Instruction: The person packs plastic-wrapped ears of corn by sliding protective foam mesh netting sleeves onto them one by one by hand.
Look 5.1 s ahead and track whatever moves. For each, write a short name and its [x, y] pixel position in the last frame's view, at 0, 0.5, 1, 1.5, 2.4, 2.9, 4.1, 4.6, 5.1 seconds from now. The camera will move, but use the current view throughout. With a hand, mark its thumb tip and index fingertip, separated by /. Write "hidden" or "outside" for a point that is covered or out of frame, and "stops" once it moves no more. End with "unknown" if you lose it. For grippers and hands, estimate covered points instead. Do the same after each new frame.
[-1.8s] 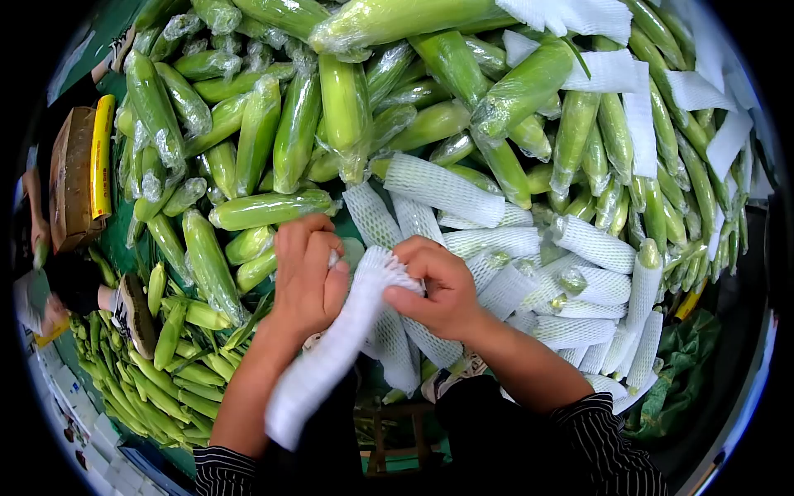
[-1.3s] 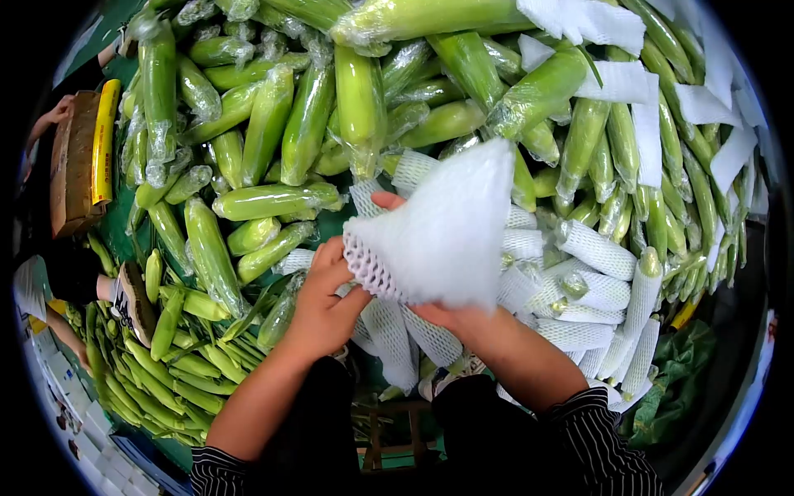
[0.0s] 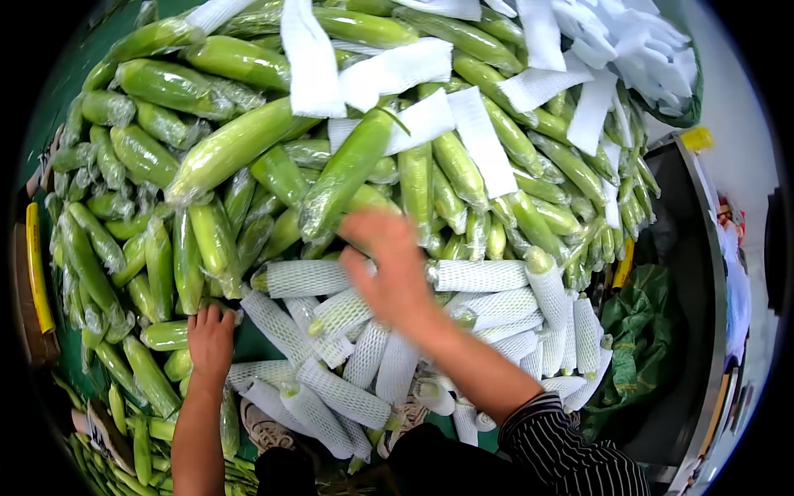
plastic-wrapped corn ear: [184, 332] [241, 349] [246, 365] [255, 360] [233, 369] [326, 307] [360, 257] stops
white foam mesh sleeve: [416, 123] [415, 115] [268, 404] [291, 431] [232, 369] [328, 304] [360, 257] stops
plastic-wrapped corn ear: [346, 174] [346, 174] [346, 174] [346, 174] [346, 174] [346, 174] [248, 358] [241, 358] [231, 368]
white foam mesh sleeve: [481, 140] [481, 140] [481, 140] [481, 140] [481, 140] [481, 140] [464, 111] [468, 121] [263, 417]
left hand: [227, 323]/[226, 319] [254, 342]/[245, 330] [265, 354]/[259, 341] [266, 361]/[255, 339] [222, 339]/[223, 347] [296, 373]/[305, 346] [222, 352]/[218, 350] [247, 345]/[239, 328] [249, 363]/[243, 344]
right hand: [356, 255]/[345, 228] [425, 109]/[431, 111] [278, 358]/[268, 345] [285, 376]/[280, 355] [247, 333]/[246, 327] [294, 326]/[276, 321] [458, 133]/[478, 113] [472, 124]/[479, 122] [266, 395]/[253, 326]

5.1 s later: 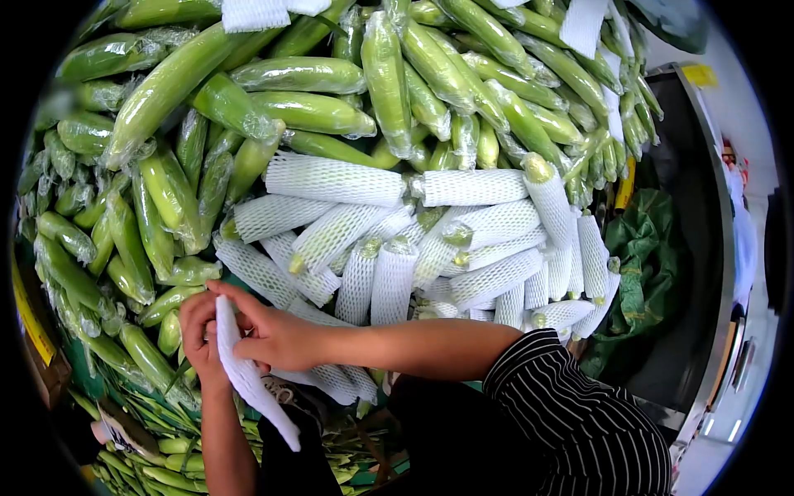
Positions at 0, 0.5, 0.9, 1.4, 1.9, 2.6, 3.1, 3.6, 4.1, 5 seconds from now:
plastic-wrapped corn ear: [211, 329] [217, 322] [213, 314] [220, 312] [224, 325] [370, 223] stops
white foam mesh sleeve: [252, 376] [254, 371] [279, 287] [244, 292] [223, 326] [370, 222] stops
plastic-wrapped corn ear: hidden hidden hidden hidden hidden hidden [150, 355] [163, 358] [215, 319] [215, 322]
white foam mesh sleeve: [254, 14] [254, 14] [254, 14] [254, 14] [254, 14] [254, 14] [307, 296] [307, 354] [242, 361] [271, 269]
left hand: [220, 319]/[213, 299] [210, 330]/[215, 311] [233, 327]/[225, 301] [192, 307]/[205, 293] [216, 297]/[214, 313] [208, 329]/[204, 320] [142, 331]/[122, 336] [155, 355]/[140, 356] [220, 301]/[216, 300] [190, 325]/[189, 303]
right hand: [241, 352]/[218, 276] [251, 347]/[264, 328] [224, 272]/[208, 258] [236, 271]/[226, 270] [228, 284]/[231, 280] [284, 205]/[288, 180] [331, 301]/[316, 251] [271, 315]/[272, 297] [231, 306]/[220, 304] [211, 265]/[213, 263]

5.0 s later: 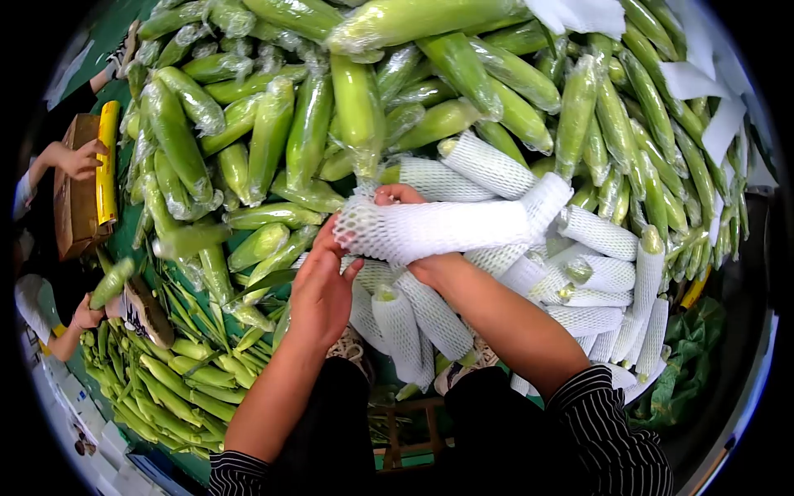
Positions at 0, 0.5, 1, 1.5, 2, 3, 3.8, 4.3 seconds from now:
plastic-wrapped corn ear: [344, 254] [338, 250] [322, 255] [416, 235] [526, 278] stops
white foam mesh sleeve: [432, 229] [341, 248] [324, 255] [415, 240] [526, 277] stops
plastic-wrapped corn ear: [298, 312] [298, 312] [298, 312] [298, 312] [301, 245] [224, 344] [249, 329] [236, 339]
white foam mesh sleeve: [578, 15] [578, 15] [578, 15] [578, 15] [578, 15] [318, 352] [300, 366] [303, 402]
left hand: [337, 246]/[343, 224] [318, 251]/[313, 246] [337, 259]/[328, 232] [441, 326]/[414, 239] [312, 286]/[304, 249] [253, 317]/[207, 325] [285, 314]/[277, 300] [272, 328]/[252, 309]
right hand: [377, 198]/[374, 198] [359, 217]/[356, 221] [350, 226]/[351, 224] [452, 345]/[423, 269] [573, 122]/[580, 63] [315, 348]/[307, 302] [288, 303]/[285, 296] [285, 337]/[296, 320]

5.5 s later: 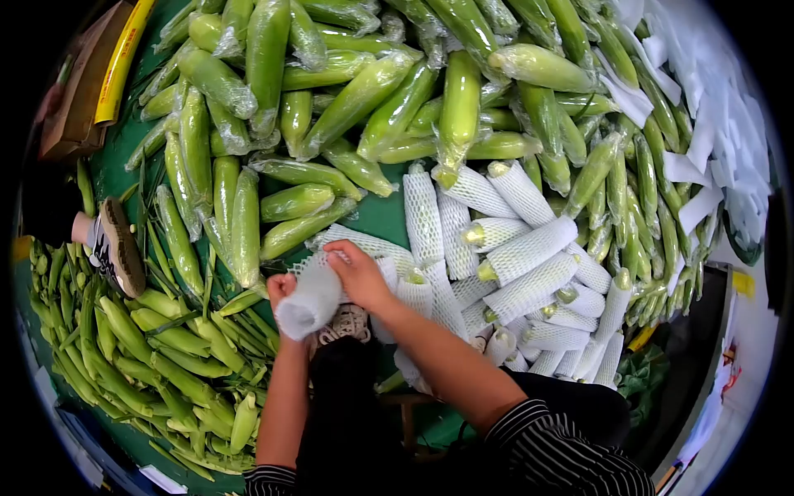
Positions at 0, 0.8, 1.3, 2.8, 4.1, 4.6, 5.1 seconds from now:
plastic-wrapped corn ear: [310, 295] [401, 228] stops
white foam mesh sleeve: [309, 298] [400, 227] stops
plastic-wrapped corn ear: [246, 229] [248, 199] [242, 196] [311, 284] [302, 275] [304, 283] [287, 281]
white foam mesh sleeve: [627, 97] [627, 97] [620, 95] [407, 331] [358, 297] [381, 269] [286, 281]
left hand: [286, 274]/[285, 273] [248, 213]/[226, 194] [253, 212]/[251, 195] [337, 280]/[326, 272] [315, 288]/[314, 278] [305, 289]/[315, 272] [296, 274]/[287, 262]
right hand: [330, 256]/[327, 247] [598, 124]/[607, 117] [630, 124]/[641, 110] [392, 272]/[413, 267] [355, 246]/[343, 228] [343, 242]/[322, 231] [315, 238]/[315, 236]

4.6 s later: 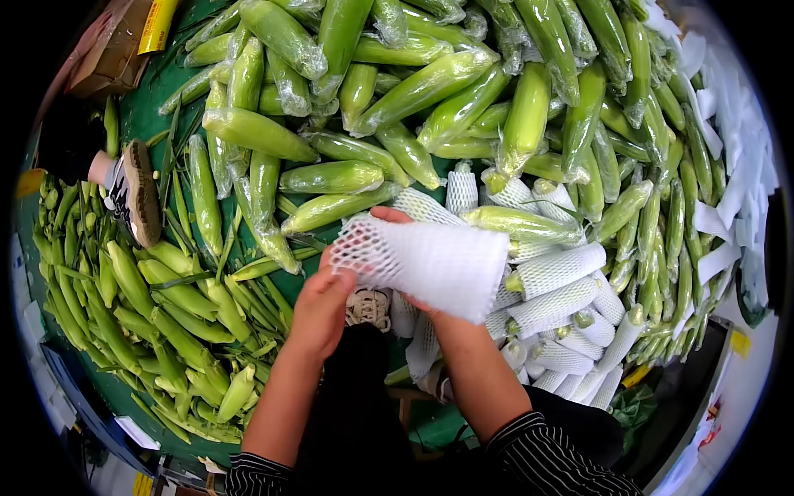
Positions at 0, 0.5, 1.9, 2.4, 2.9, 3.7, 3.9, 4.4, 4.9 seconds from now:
plastic-wrapped corn ear: [344, 263] [315, 257] [593, 220] stops
white foam mesh sleeve: [424, 263] [313, 257] [594, 223] stops
plastic-wrapped corn ear: hidden hidden [372, 276] [341, 278] [324, 248] [354, 259] [349, 260] [355, 253] [366, 271]
white foam mesh sleeve: [473, 265] [473, 265] [530, 240] [436, 290] [335, 268] [402, 304] [384, 317] [440, 354] [431, 222]
green corn leaf: hidden hidden hidden [299, 358] [280, 297] hidden hidden hidden hidden
left hand: [347, 270]/[359, 254] [324, 252]/[316, 237] [406, 270]/[404, 259] [331, 352]/[347, 265] [335, 439]/[311, 444] [395, 253]/[392, 229] [386, 251]/[381, 237] [395, 259]/[378, 234] [388, 288]/[390, 253]
right hand: [397, 228]/[374, 212] [355, 218]/[355, 216] [550, 220]/[544, 224] [353, 312]/[346, 261] [335, 283]/[342, 229] [399, 275]/[404, 230] [401, 285]/[395, 230] [495, 272]/[494, 277] [412, 230]/[398, 214]

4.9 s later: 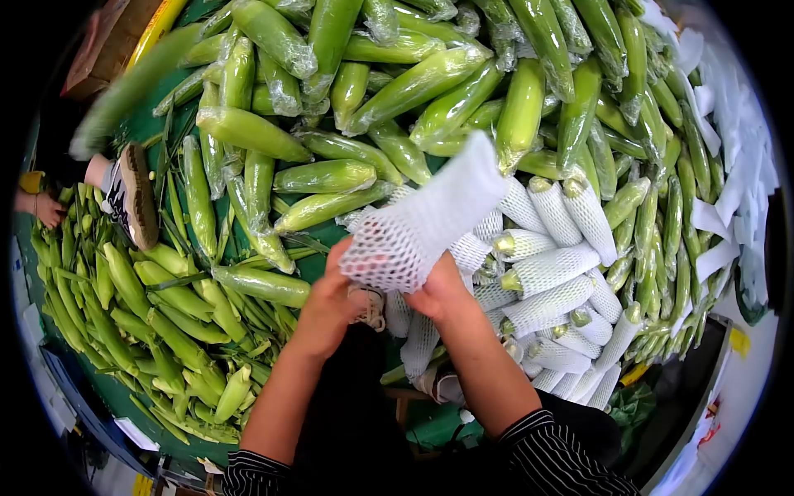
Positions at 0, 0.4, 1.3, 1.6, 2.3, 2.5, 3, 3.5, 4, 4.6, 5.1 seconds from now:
plastic-wrapped corn ear: [360, 270] [318, 280] [588, 217] [588, 217] [588, 217] [588, 217] hidden hidden hidden hidden hidden
white foam mesh sleeve: [424, 221] [321, 277] [591, 220] [591, 220] [591, 220] [591, 220] hidden hidden hidden hidden hidden
plastic-wrapped corn ear: [262, 285] [262, 285] [262, 285] [280, 289] [321, 298] [332, 300] [408, 328] [368, 278] [357, 270] [352, 288] [323, 260]
white foam mesh sleeve: hidden hidden hidden hidden hidden hidden [650, 297] [385, 266] [377, 315] [446, 252] [349, 275]
bunch of white foam sleeves: hidden hidden [748, 123] [748, 123] [725, 99] [738, 136] [672, 210] [620, 237] stops
left hand: [378, 288]/[381, 253] [326, 261]/[320, 248] [313, 313]/[315, 295] unknown
right hand: [404, 229]/[390, 213] [356, 240]/[355, 235] [660, 110]/[679, 103] unknown

